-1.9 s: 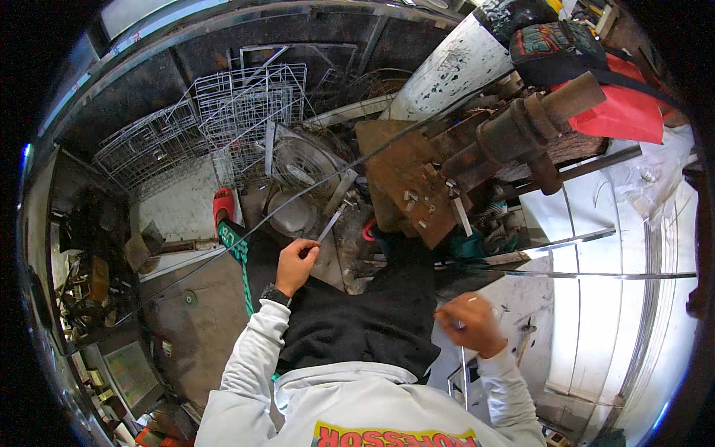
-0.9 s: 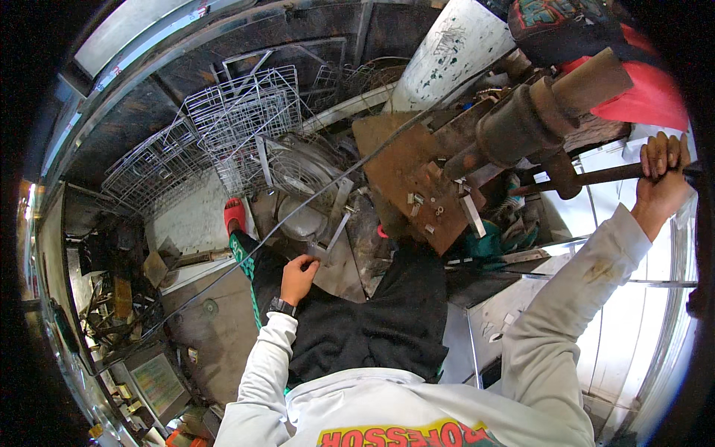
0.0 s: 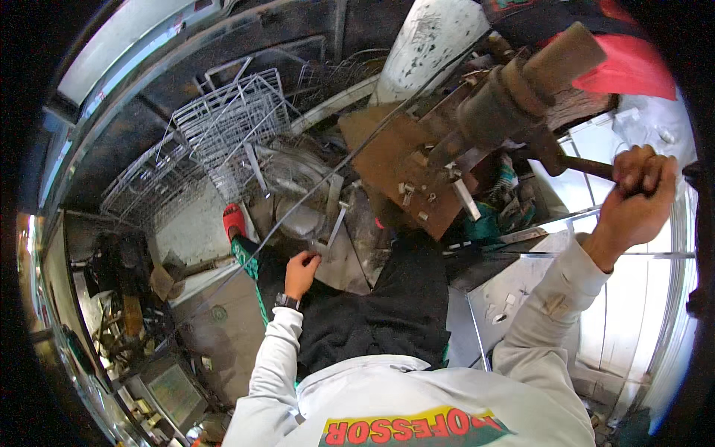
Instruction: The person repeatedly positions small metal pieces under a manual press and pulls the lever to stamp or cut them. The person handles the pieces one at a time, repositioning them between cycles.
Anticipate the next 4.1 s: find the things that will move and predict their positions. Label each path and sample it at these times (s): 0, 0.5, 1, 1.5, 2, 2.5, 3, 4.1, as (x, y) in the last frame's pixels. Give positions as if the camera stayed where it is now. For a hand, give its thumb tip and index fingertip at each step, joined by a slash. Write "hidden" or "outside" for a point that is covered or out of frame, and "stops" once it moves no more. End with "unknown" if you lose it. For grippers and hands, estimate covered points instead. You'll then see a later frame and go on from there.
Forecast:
long steel press lever: (587, 165) (522, 188) (526, 209) (583, 214) (584, 146) (581, 140) (578, 145) (573, 144)
rusty cylindrical press ram: (555, 67) (544, 57) (586, 45) (610, 40) (603, 34) (609, 30) stops
left hand: (318, 261)/(316, 258) (354, 259)/(352, 254) (423, 187)/(429, 177) (420, 191)/(430, 185) (417, 202)/(426, 190) (417, 200)/(426, 191) (415, 198)/(424, 195) (413, 203)/(412, 189)
right hand: (671, 175)/(650, 193) (573, 107)/(572, 104) (493, 274)/(473, 256) (586, 178)/(599, 188) (624, 102)/(616, 128) (620, 98)/(612, 121) (617, 95)/(612, 118) (618, 94)/(612, 114)

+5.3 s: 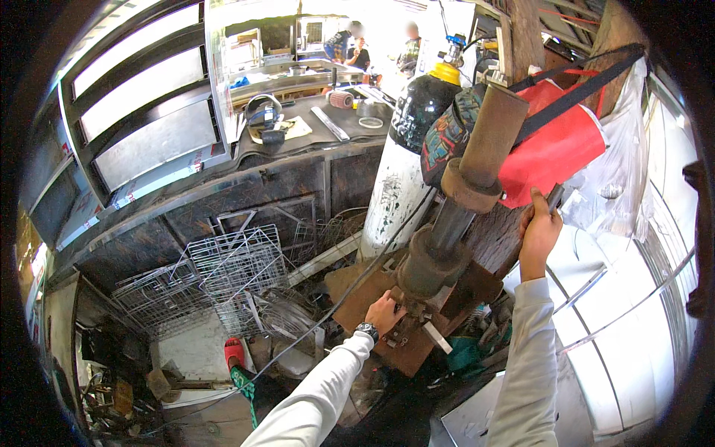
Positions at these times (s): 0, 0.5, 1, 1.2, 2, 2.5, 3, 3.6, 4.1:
long steel press lever: (517, 251) (521, 251) (513, 249) (516, 251) (515, 253) (514, 252) (513, 253) (503, 260) hidden
small metal piece: hidden hidden hidden hidden (395, 341) (405, 316) (406, 314) (381, 412) (446, 417)
left hand: (404, 307)/(396, 300) (413, 304)/(413, 292) (399, 299)/(396, 283) (406, 302)/(404, 288) (391, 354)/(396, 346) (403, 319)/(403, 311) (404, 323)/(403, 317) (383, 413)/(380, 410) (455, 417)/(455, 412)
right hand: (538, 186)/(537, 211) (542, 190)/(540, 214) (536, 185)/(533, 211) (538, 188)/(534, 213) (537, 186)/(535, 210) (535, 189)/(530, 208) (535, 188)/(529, 207) (530, 201)/(536, 195) (532, 192)/(534, 190)

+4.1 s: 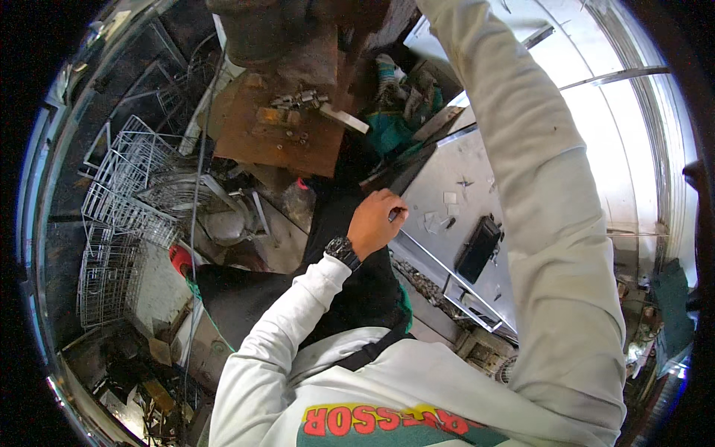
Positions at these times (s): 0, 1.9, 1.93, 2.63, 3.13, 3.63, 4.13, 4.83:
long steel press lever: hidden (387, 8) (388, 8) outside outside outside outside (374, 70)
small metal piece: hidden (275, 120) (275, 119) (275, 115) (264, 245) (253, 241) (246, 246) (258, 246)
left hand: (406, 211)/(404, 204) (271, 121)/(266, 124) (271, 120)/(266, 124) (267, 117)/(267, 122) (260, 234)/(265, 236) (250, 237)/(255, 237) (246, 245)/(249, 245) (261, 244)/(262, 246)
right hand: outside outside outside outside outside (387, 226)/(377, 222) unknown

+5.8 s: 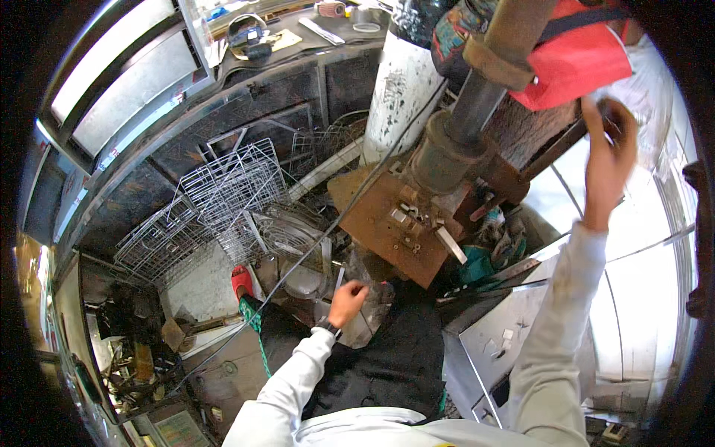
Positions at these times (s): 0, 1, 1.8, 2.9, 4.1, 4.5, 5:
long steel press lever: (547, 156) (529, 172) stops
rusty cylindrical press ram: (514, 28) hidden hidden hidden hidden hidden (494, 83)
small metal piece: (364, 287) (408, 228) (408, 226) (409, 224) (417, 221) stops
left hand: (369, 287)/(366, 285) (404, 227)/(401, 227) (406, 225)/(403, 227) (407, 224)/(399, 229) (408, 231)/(416, 221) (407, 230)/(415, 219) (385, 260)/(387, 244)
right hand: (584, 105)/(592, 110) (577, 80)/(568, 96) (576, 80)/(566, 92) stops

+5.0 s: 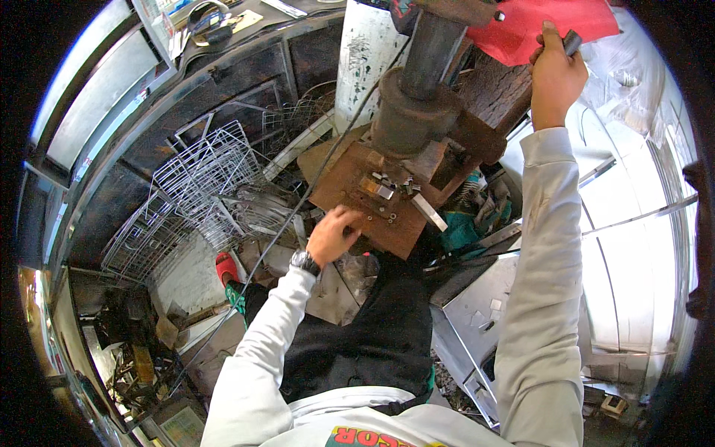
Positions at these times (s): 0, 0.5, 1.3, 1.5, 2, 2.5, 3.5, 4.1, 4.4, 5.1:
long steel press lever: (508, 125) (517, 118) (517, 118) (517, 118) (517, 118) (517, 118) (517, 118) (479, 119) (464, 125) (453, 117)
rusty cylindrical press ram: (464, 4) (464, 4) (464, 4) (464, 4) (464, 4) (464, 4) (464, 4) (464, 4) (413, 38) (432, 40)
short silver metal bar: (429, 212) (429, 212) (430, 194) (423, 184) (431, 206) (419, 193) (406, 189) stops
left hand: (358, 233)/(359, 216) (321, 314)/(317, 303) (308, 319)/(302, 309) (308, 319)/(301, 309) (308, 316)/(302, 308) (309, 314)/(303, 306) (309, 312)/(303, 305) (311, 306)/(308, 301) stops
right hand: (548, 25)/(541, 39) (406, 325)/(398, 318) (435, 207)/(448, 207) (427, 189)/(442, 184) (429, 214)/(440, 224) (414, 200)/(424, 206) (438, 188)/(442, 196) unknown

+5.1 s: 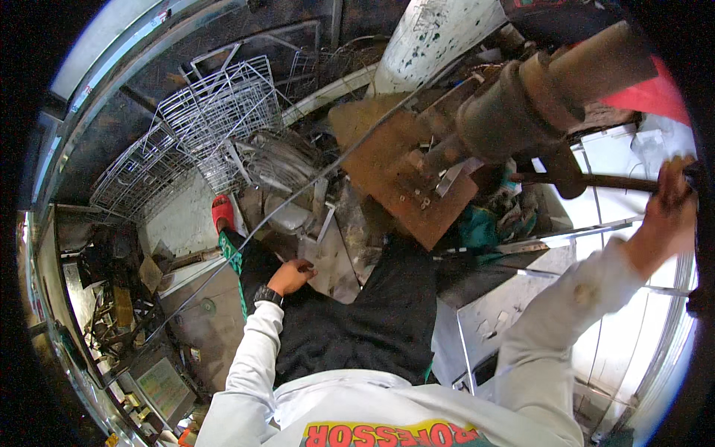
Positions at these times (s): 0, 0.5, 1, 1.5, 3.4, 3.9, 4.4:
long steel press lever: (603, 181) (629, 208) (543, 166) (612, 181) hidden (589, 138) (570, 150)
rusty cylindrical press ram: (592, 69) (595, 70) (557, 60) (620, 25) hidden (596, 3) (596, 3)
small metal piece: hidden hidden hidden hidden hidden (485, 322) (394, 167)
left hand: (316, 270)/(311, 265) (315, 272)/(312, 267) (323, 262)/(318, 255) (318, 272)/(316, 265) (481, 325)/(482, 318) (483, 324)/(485, 314) (393, 168)/(394, 168)

